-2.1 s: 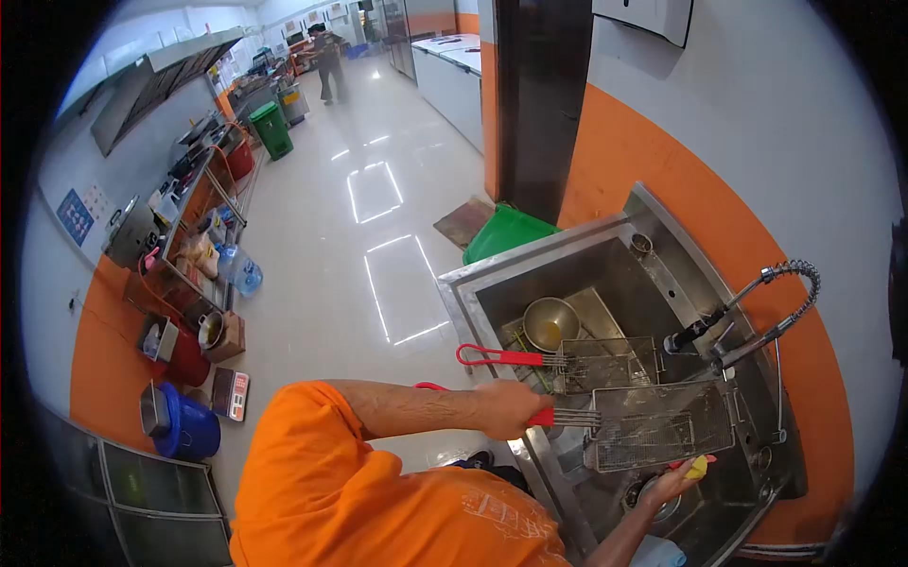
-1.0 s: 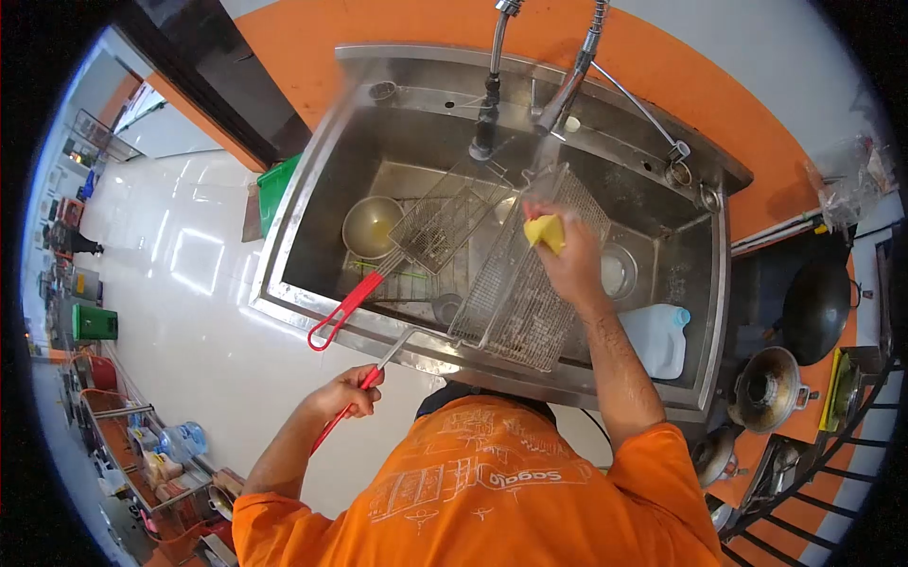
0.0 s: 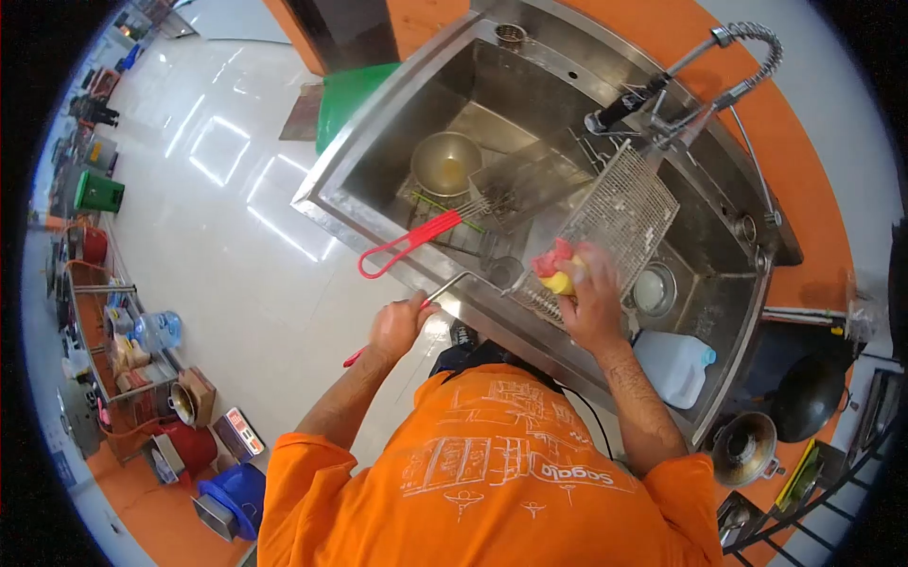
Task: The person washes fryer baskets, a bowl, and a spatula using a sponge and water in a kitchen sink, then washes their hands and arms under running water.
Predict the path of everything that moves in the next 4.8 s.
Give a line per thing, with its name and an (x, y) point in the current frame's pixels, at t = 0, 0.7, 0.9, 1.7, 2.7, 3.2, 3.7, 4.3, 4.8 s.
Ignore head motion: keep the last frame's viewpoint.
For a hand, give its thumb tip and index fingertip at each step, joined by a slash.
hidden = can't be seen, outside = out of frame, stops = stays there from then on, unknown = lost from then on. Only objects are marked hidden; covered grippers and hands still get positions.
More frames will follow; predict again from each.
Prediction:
wire fryer basket with red handle: (603, 231) (598, 233) (601, 238) (598, 241) (588, 260) (602, 261) (591, 253) (594, 234) (619, 252)
yellow and red sponge: (558, 271) (561, 297) (563, 334) (456, 320) (634, 166) (670, 170) (675, 183) (578, 273) (600, 325)
left hand: (437, 310)/(420, 307) (447, 319)/(433, 324) (446, 318)/(434, 324) (445, 325)/(434, 325) (440, 327)/(432, 327) (438, 316)/(429, 312) (436, 292)/(421, 282) (460, 281)/(451, 274) (487, 297)/(477, 287)
right hand: (564, 293)/(563, 266) (559, 317)/(566, 293) (557, 342)/(568, 326) (457, 329)/(461, 317) (644, 183)/(646, 161) (674, 181)/(677, 172) (677, 200)/(686, 179) (580, 298)/(585, 273) (592, 340)/(606, 326)

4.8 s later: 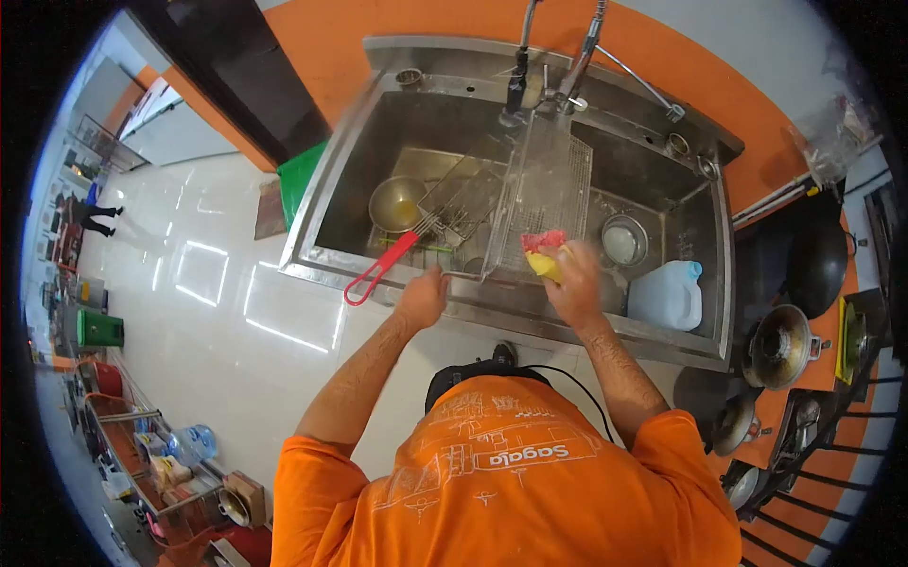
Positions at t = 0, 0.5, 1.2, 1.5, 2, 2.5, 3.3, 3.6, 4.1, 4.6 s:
wire fryer basket with red handle: (542, 198) (565, 210) (550, 211) (551, 212) (548, 212) (546, 209) (552, 210) (552, 219) (547, 213) (535, 217)
yellow and red sponge: (543, 255) (569, 288) (598, 273) (564, 284) (505, 298) (564, 245) (529, 264) (623, 217) (604, 202) (565, 143)
left hand: (449, 278)/(441, 275) (484, 296)/(478, 304) (486, 303)/(478, 314) (487, 304)/(478, 314) (483, 306)/(475, 317) (483, 310)/(473, 321) (482, 311)/(474, 322) (483, 315)/(473, 324) (479, 320)/(470, 329) (482, 329)/(471, 339)
right hand: (546, 273)/(546, 251) (562, 302)/(574, 282) (581, 280)/(599, 267) (559, 289)/(569, 271) (512, 307)/(518, 290) (557, 259)/(572, 246) (538, 275)/(548, 252) (615, 220)/(631, 216) (594, 192)/(587, 215) (558, 141)/(557, 150)

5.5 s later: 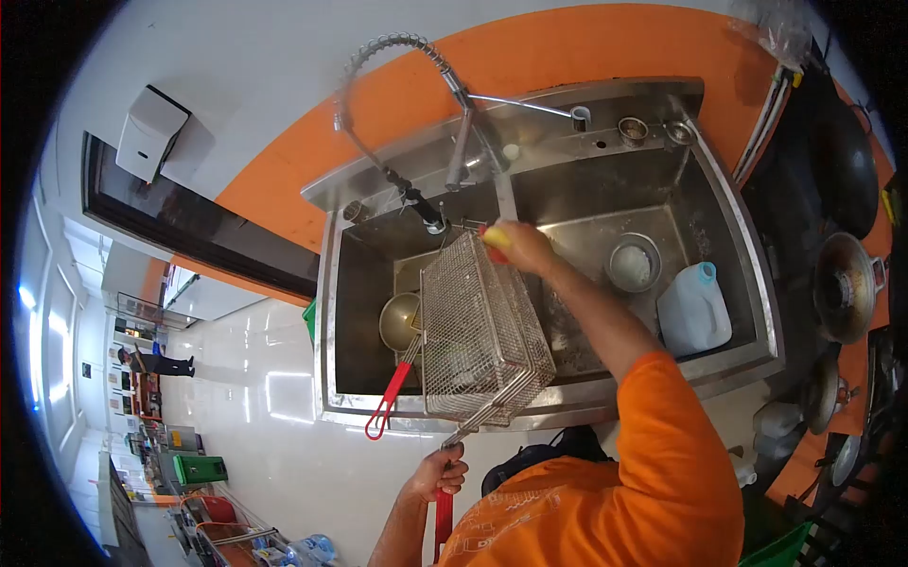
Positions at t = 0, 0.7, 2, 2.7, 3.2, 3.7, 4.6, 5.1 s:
wire fryer basket with red handle: (481, 323) (483, 329) (479, 326) (474, 330) (466, 326) (468, 314) (472, 295) (484, 305)
yellow and red sponge: (495, 240) (627, 243) (521, 276) (496, 323) (519, 267) (515, 268) (524, 269) (537, 288)
left hand: (461, 450)/(450, 460) (465, 451)/(457, 461) (463, 443)/(455, 456) (464, 449)/(453, 460) (452, 455)/(442, 466) (473, 453)/(467, 470) (484, 438)/(474, 454) (489, 435)/(479, 453)
right hand: (491, 243)/(496, 232) (616, 244)/(629, 240) (507, 279)/(516, 285) (484, 326)/(499, 322) (538, 245)/(519, 252) (510, 268)/(511, 260) (518, 261)/(527, 264) (519, 278)/(529, 287)

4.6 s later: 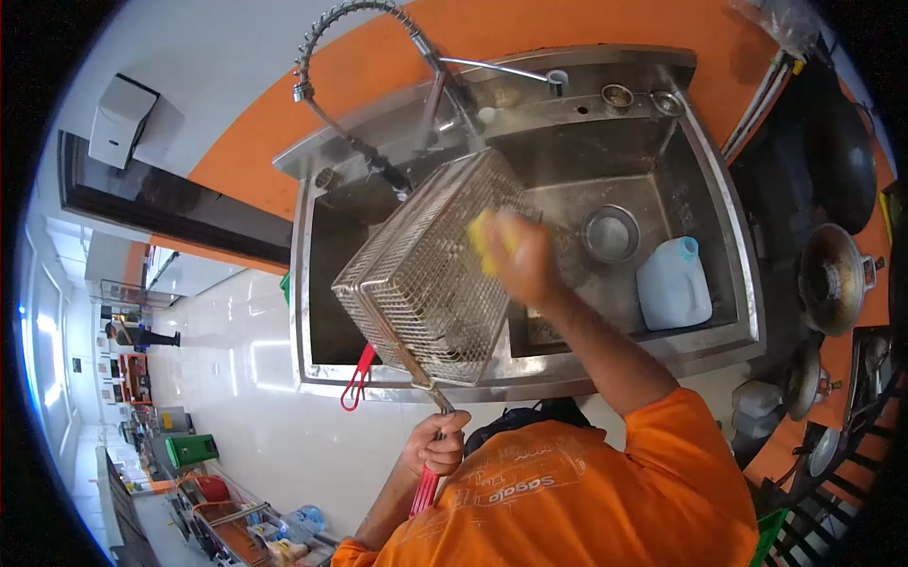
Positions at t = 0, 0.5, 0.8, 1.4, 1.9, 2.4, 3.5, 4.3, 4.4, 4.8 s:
wire fryer basket with red handle: (437, 266) (450, 276) (428, 276) (410, 275) (397, 275) (383, 286) (404, 272) (380, 295) (379, 300) (366, 310)
yellow and red sponge: (488, 241) (500, 263) (478, 279) (366, 338) (362, 347) (444, 353) (425, 204) (440, 244) (431, 246) (419, 272)
left hand: (450, 414)/(441, 431) (456, 410)/(446, 428) (449, 410)/(437, 427) (442, 406)/(433, 423) (441, 404)/(430, 421) (430, 403)/(416, 419) (442, 416)/(430, 434) (438, 418)/(430, 437) (434, 415)/(429, 435) (399, 436)/(409, 455)
right hand: (482, 233)/(492, 236) (480, 252)/(492, 262) (465, 275)/(477, 263) (385, 358)/(384, 350) (387, 373)/(369, 351) (438, 352)/(436, 333) (432, 196)/(419, 190) (454, 216)/(425, 225) (436, 215)/(417, 223) (424, 239)/(401, 250)

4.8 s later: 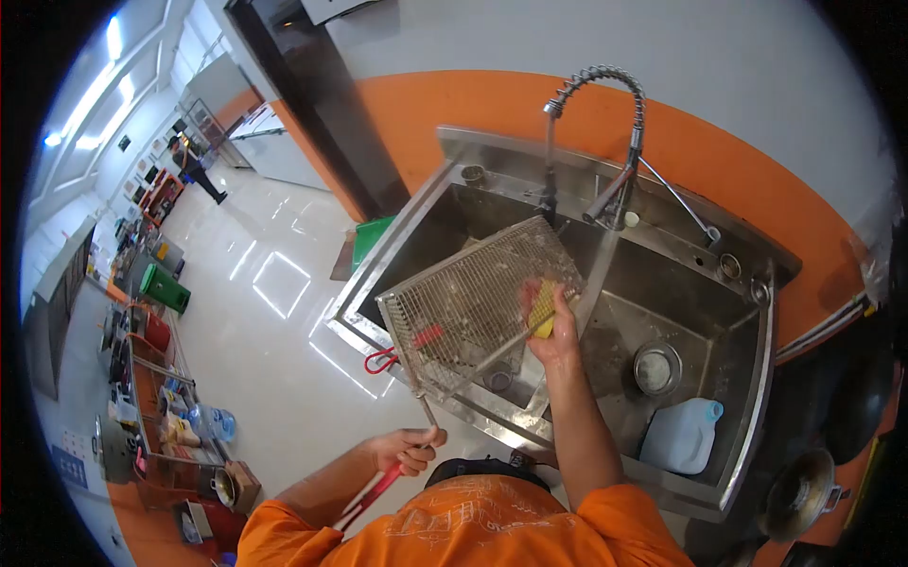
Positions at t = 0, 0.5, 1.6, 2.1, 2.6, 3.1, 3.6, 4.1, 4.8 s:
wire fryer basket with red handle: (480, 306) (509, 322) (668, 339) (690, 323) (679, 329) (677, 326) (685, 350) stops
yellow and red sponge: (541, 308) (564, 352) (627, 396) (609, 401) (608, 416) (624, 453) (632, 487) (635, 504) (635, 450)
steel bowl of soapy water: (655, 369) (655, 369) (657, 372) (639, 387) (641, 397) (659, 409) (671, 437) (669, 449) (627, 380)
left hand: (433, 423)/(429, 444) (428, 429)/(418, 438) (613, 388)/(602, 390) (640, 370)/(628, 370) (630, 371)/(621, 371) (639, 370)/(632, 380) (644, 371)/(633, 391) (632, 382)/(620, 385) (601, 372)/(603, 363)
right hand: (562, 286)/(538, 282) (600, 319)/(559, 300) (647, 384)/(637, 387) (621, 396)/(615, 400) (630, 411)/(621, 413) (644, 439)/(639, 435) (655, 470)/(647, 468) (651, 486)/(649, 482) (646, 432)/(647, 432)

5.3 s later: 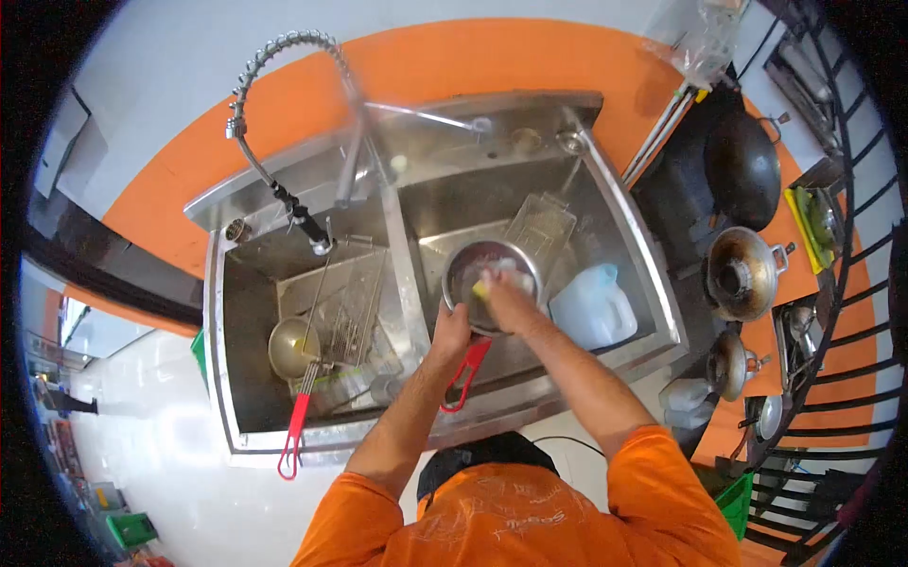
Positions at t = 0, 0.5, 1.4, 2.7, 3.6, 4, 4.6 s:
wire fryer basket with red handle: (536, 241) (536, 241) (522, 246) stops
yellow and red sponge: (484, 286) (538, 237) (542, 230) (552, 240) (633, 233) (672, 284) (689, 259)
steel bowl of soapy water: (491, 283) (453, 252) (453, 269) stops
white plastic jug with blue neck: (593, 308) (593, 308) (593, 308) (593, 308) (593, 308) (592, 298) (556, 236)
left hand: (466, 302)/(463, 293) (445, 268)/(449, 267) (512, 301)/(499, 320) (510, 301)/(496, 320) (622, 316)/(606, 311) (631, 290)/(619, 303) (518, 214)/(528, 222)
right hand: (492, 297)/(488, 275) (536, 231)/(536, 231) (545, 229)/(549, 227) (546, 238)/(544, 235) (635, 239)/(636, 226) (673, 289)/(673, 274) (692, 262)/(691, 245)

